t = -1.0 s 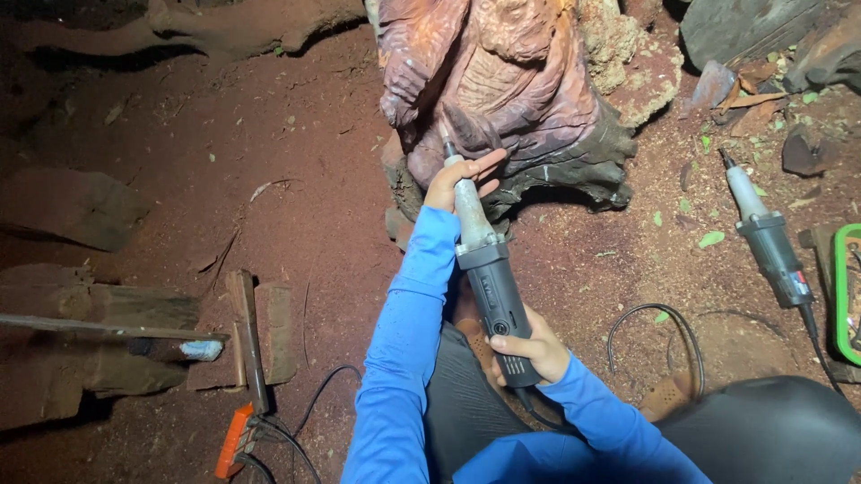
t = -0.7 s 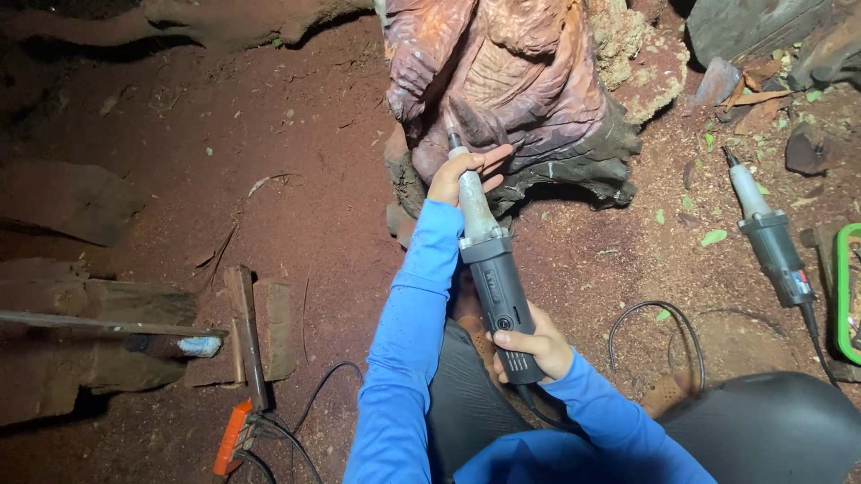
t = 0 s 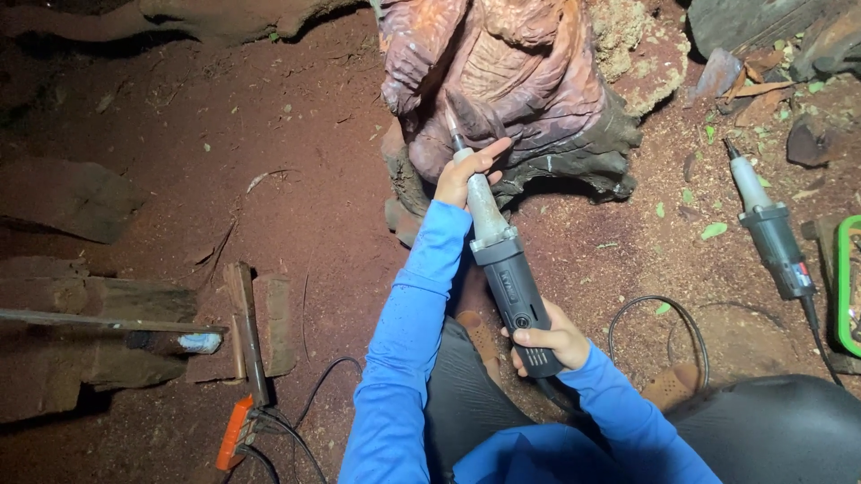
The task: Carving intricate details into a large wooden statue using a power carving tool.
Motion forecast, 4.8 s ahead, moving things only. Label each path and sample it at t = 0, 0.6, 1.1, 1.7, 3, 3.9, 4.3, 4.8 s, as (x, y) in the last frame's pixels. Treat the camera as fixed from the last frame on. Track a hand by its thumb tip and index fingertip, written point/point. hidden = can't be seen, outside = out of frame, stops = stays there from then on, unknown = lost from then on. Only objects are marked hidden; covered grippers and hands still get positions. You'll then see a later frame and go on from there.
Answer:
gray and black electric die grinder: (502, 263) (517, 261) (531, 254) (549, 243) (554, 243) (520, 257) (511, 248) (510, 251)
left hand: (492, 161)/(504, 144) (502, 173)/(510, 156) (525, 163)/(521, 145) (535, 154)/(526, 133) (533, 162)/(531, 141) (504, 178)/(498, 158) (496, 164)/(490, 153) (495, 165)/(492, 155)
right hand: (512, 333)/(508, 316) (532, 323)/(527, 297) (538, 294)/(535, 287) (558, 288)/(559, 284) (557, 286)/(559, 278) (526, 301)/(529, 294) (518, 294)/(518, 288) (518, 293)/(517, 288)

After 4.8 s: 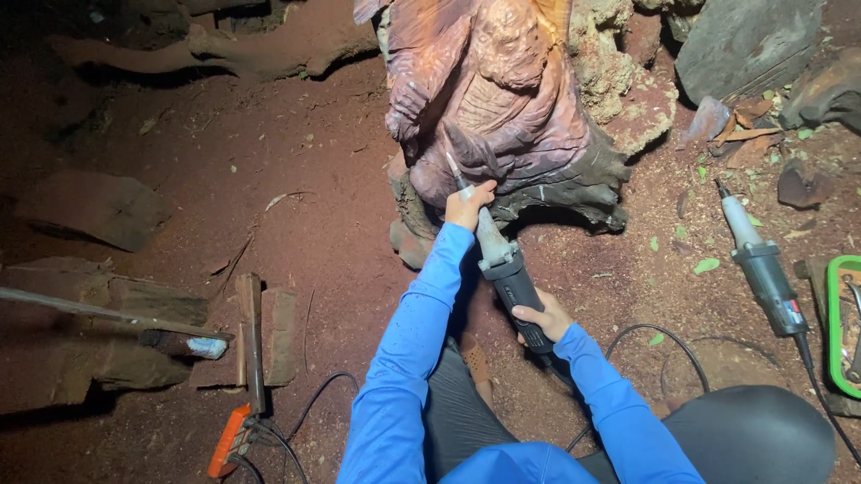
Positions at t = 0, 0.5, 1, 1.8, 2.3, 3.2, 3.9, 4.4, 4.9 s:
gray and black electric die grinder: (506, 270) (502, 274) (495, 271) (501, 277) (497, 279) (487, 280) stops
left hand: (495, 190)/(493, 181) (486, 206)/(493, 190) (495, 200)/(489, 188) (501, 214)/(494, 200) (501, 218)/(492, 204) stops
right hand: (511, 309)/(512, 305) (508, 316)/(510, 300) (494, 312)/(498, 302) (498, 317)/(501, 310) (494, 316)/(496, 311) (478, 321)/(480, 321) stops

